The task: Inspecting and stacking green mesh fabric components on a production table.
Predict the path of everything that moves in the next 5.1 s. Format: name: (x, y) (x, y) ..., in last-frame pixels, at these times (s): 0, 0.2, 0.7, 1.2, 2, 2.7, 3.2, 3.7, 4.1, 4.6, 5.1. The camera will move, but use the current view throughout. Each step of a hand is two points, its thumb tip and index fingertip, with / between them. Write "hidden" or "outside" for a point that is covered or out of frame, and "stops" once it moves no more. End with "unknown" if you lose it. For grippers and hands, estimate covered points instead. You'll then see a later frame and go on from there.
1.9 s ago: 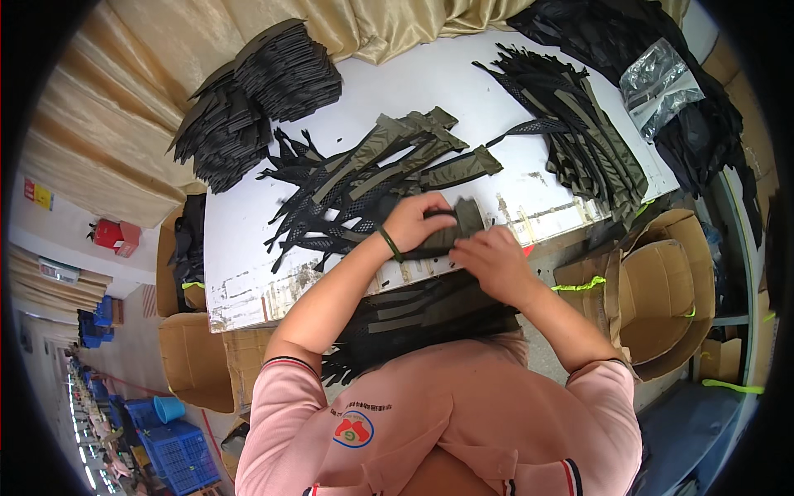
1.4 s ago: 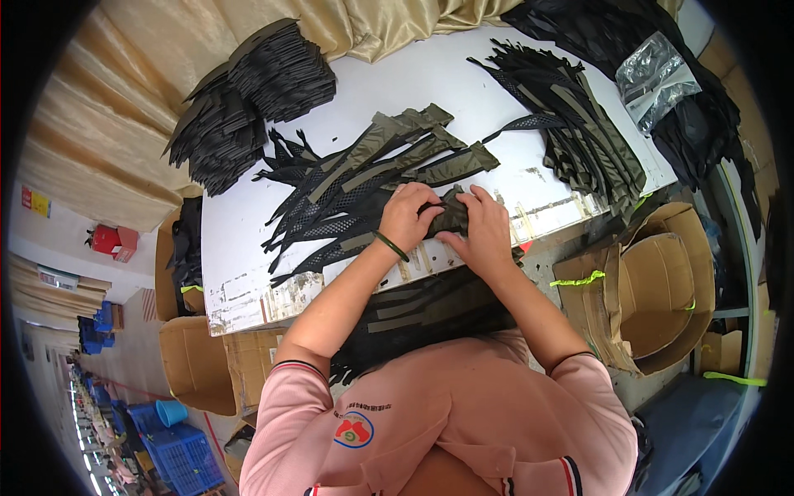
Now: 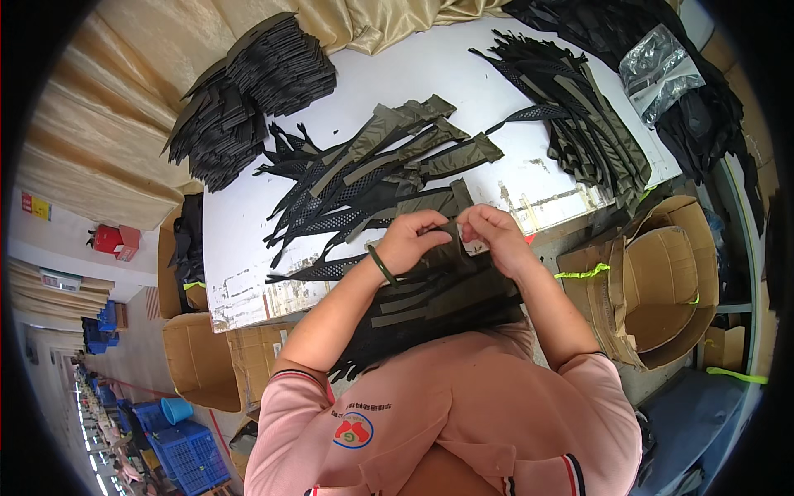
olive strap with black mesh: (434, 257) (422, 255) (420, 263) (459, 293) hidden hidden hidden hidden hidden hidden hidden
olive strap with black mesh: (409, 206) (409, 206) (409, 206) (409, 206) (385, 243) (384, 247) (416, 254) (407, 262) (429, 276) (427, 290) (424, 295)
left hand: (446, 240)/(449, 233) (439, 231)/(445, 224) (442, 239)/(443, 236) (462, 315)/(459, 275) (456, 231)/(449, 222) (453, 250)/(451, 246) (430, 223)/(441, 220) (436, 224)/(438, 230) (416, 299)/(406, 289) (387, 210)/(397, 191) (386, 214)/(398, 196)
right hand: (467, 222)/(457, 225) (462, 247)/(446, 240) (482, 221)/(487, 214) (489, 236)/(499, 221) (469, 222)/(471, 220) (464, 230)/(460, 238) (461, 242)/(453, 238) (474, 219)/(475, 207) (498, 260)/(504, 259) (504, 272)/(518, 260) (473, 273)/(479, 261)

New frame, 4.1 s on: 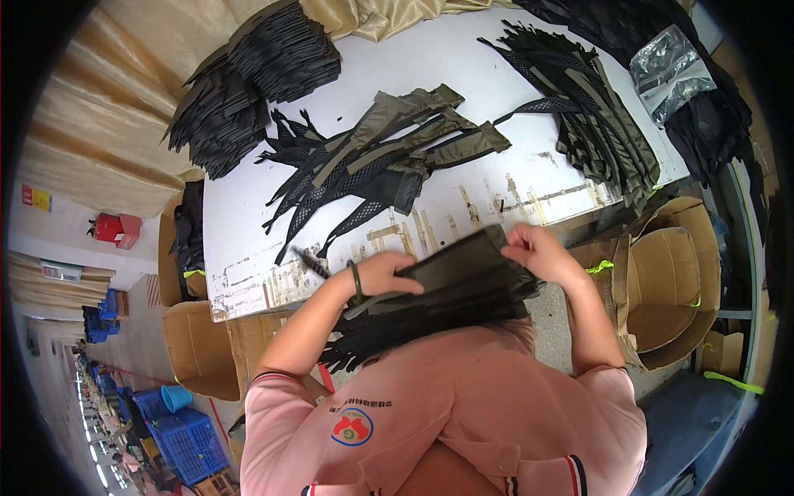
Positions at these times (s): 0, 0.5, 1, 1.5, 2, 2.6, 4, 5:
olive strap with black mesh: (434, 269) (432, 283) (429, 287) (429, 287) (429, 287) hidden hidden hidden
olive strap with black mesh: (385, 191) (385, 191) (400, 188) (404, 195) (404, 199) (379, 254) (426, 242) (425, 259)
left hand: (419, 290)/(410, 280) (393, 198)/(403, 179) (391, 202)/(404, 184) (389, 209)/(403, 188) (395, 205)/(406, 191) (453, 240)/(453, 229) (434, 222)/(440, 215) (448, 220)/(454, 235)
right hand: (505, 254)/(511, 253) (510, 266)/(525, 255) (479, 267)/(486, 254) (469, 270)/(475, 259) (465, 275)/(470, 262) (476, 234)/(473, 201) (477, 239)/(461, 222) (473, 225)/(473, 218)

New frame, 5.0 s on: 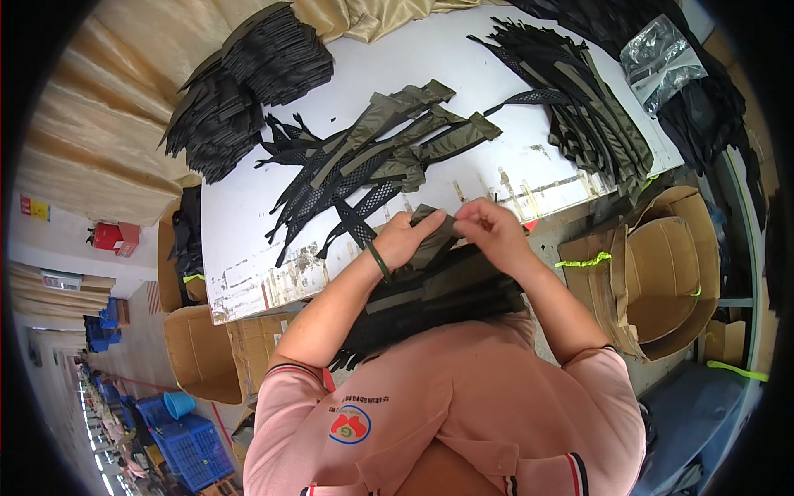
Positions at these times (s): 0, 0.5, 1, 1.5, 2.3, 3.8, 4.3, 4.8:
olive strap with black mesh: (419, 252) (437, 251) (431, 281) (421, 277) hidden hidden hidden hidden
olive strap with black mesh: hidden (361, 158) (358, 161) (389, 166) (434, 270) (421, 277) (430, 277) (439, 273)
left hand: (441, 214)/(448, 229) (434, 273)/(431, 269) (375, 201)/(363, 183) (372, 198)/(377, 173) (455, 234)/(459, 220) (436, 241)/(444, 234) (454, 249)/(457, 243) (460, 231)/(466, 252)
right hand: (466, 218)/(466, 212) (490, 206)/(496, 205) (515, 254)/(530, 250) (471, 216)/(458, 218) (482, 216)/(487, 193) (463, 252)/(453, 255) (484, 232)/(487, 228) (474, 252)/(475, 239)

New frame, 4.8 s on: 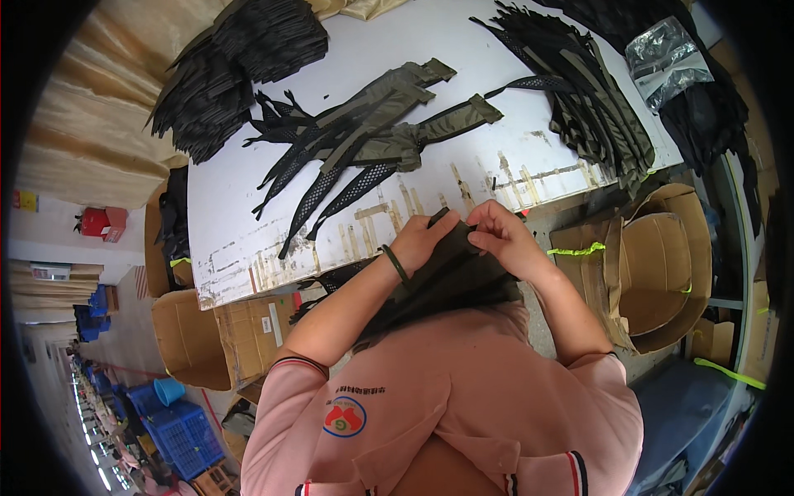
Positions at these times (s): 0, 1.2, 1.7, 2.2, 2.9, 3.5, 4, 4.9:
olive strap with black mesh: (434, 260) (412, 266) hidden hidden hidden hidden hidden hidden
olive strap with black mesh: (376, 149) (367, 150) (365, 207) (376, 215) (418, 225) (411, 239) (399, 246) (425, 262)
left hand: (456, 216)/(461, 238) (409, 168)/(402, 159) (444, 212)/(431, 207) (450, 238)/(435, 234) (425, 215)/(437, 206) (441, 212)/(441, 224) (442, 238)/(445, 222) (356, 221)/(350, 214)
right hand: (470, 239)/(472, 225) (450, 239)/(459, 217) (459, 210)/(456, 184) (460, 199)/(462, 210) (455, 226)/(452, 223) (452, 223)/(460, 217) (469, 195)/(468, 194) (520, 245)/(536, 242)

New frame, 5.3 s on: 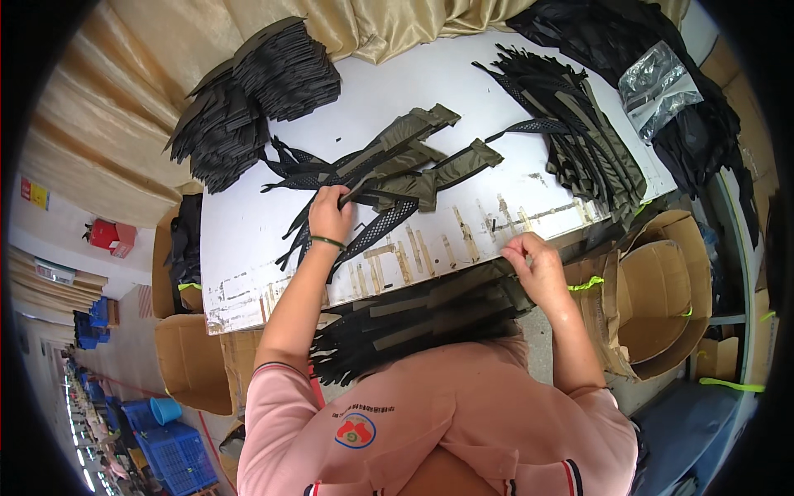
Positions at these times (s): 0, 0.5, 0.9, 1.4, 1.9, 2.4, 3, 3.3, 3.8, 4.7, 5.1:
olive strap with black mesh: (362, 184) (413, 275) (424, 282) (436, 295) (451, 304) (441, 301) (428, 295) (425, 298) (430, 299) (434, 296) (420, 297)
left hand: (347, 205)/(346, 195) (390, 313)/(389, 294) (435, 255)/(433, 244) (454, 273)/(442, 269) (461, 297)/(451, 291) (449, 285)/(448, 278) (431, 267)/(440, 260) (445, 275)/(446, 271) (449, 265)/(455, 268) (388, 203)/(386, 184) (411, 197)/(408, 180)
right hand: (507, 252)/(518, 250) (482, 227)/(483, 221) (459, 255)/(465, 243) (471, 263)/(462, 249) (466, 252)/(474, 261) (456, 265)/(459, 278) (457, 277)/(454, 276) (468, 261)/(471, 247) (467, 255)/(475, 239) (493, 268)/(507, 258) (465, 277)/(472, 263)

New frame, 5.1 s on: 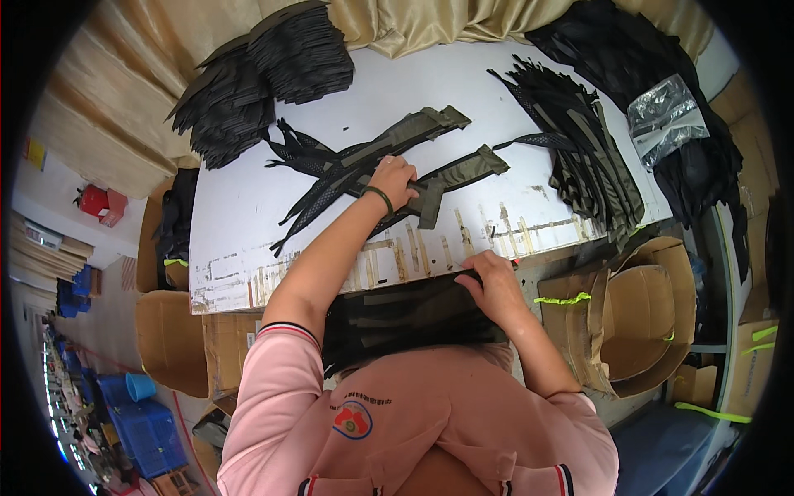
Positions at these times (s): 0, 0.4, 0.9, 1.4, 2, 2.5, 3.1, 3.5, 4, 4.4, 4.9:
olive strap with black mesh: (395, 188) (383, 244) (387, 250) (394, 266) (422, 284) (423, 269) (410, 276) (416, 282) (418, 295) (426, 294) (425, 299)
olive strap with black mesh: (450, 175) (450, 175) (450, 175) (450, 175) (450, 175) (450, 175) (450, 175) (450, 175) (450, 175) (448, 179) (449, 257)
left hand: (415, 195)/(415, 178) (460, 240)/(453, 230) (454, 262)/(449, 254) (449, 290)/(446, 283) (446, 271)/(444, 268) (428, 245)/(440, 245) (435, 245)/(438, 255) (440, 246)/(437, 260) (369, 312)/(362, 299) (380, 237)/(364, 233) (369, 306)/(359, 295)
right hand: (463, 280)/(471, 267) (471, 244)/(484, 221) (468, 249)/(469, 245) (503, 229)/(497, 239) (464, 262)/(460, 266) (458, 275)/(455, 270) (462, 257)/(464, 246) (459, 251)/(458, 251) (514, 278)/(522, 281) (509, 265)/(520, 262) (479, 216)/(487, 197)

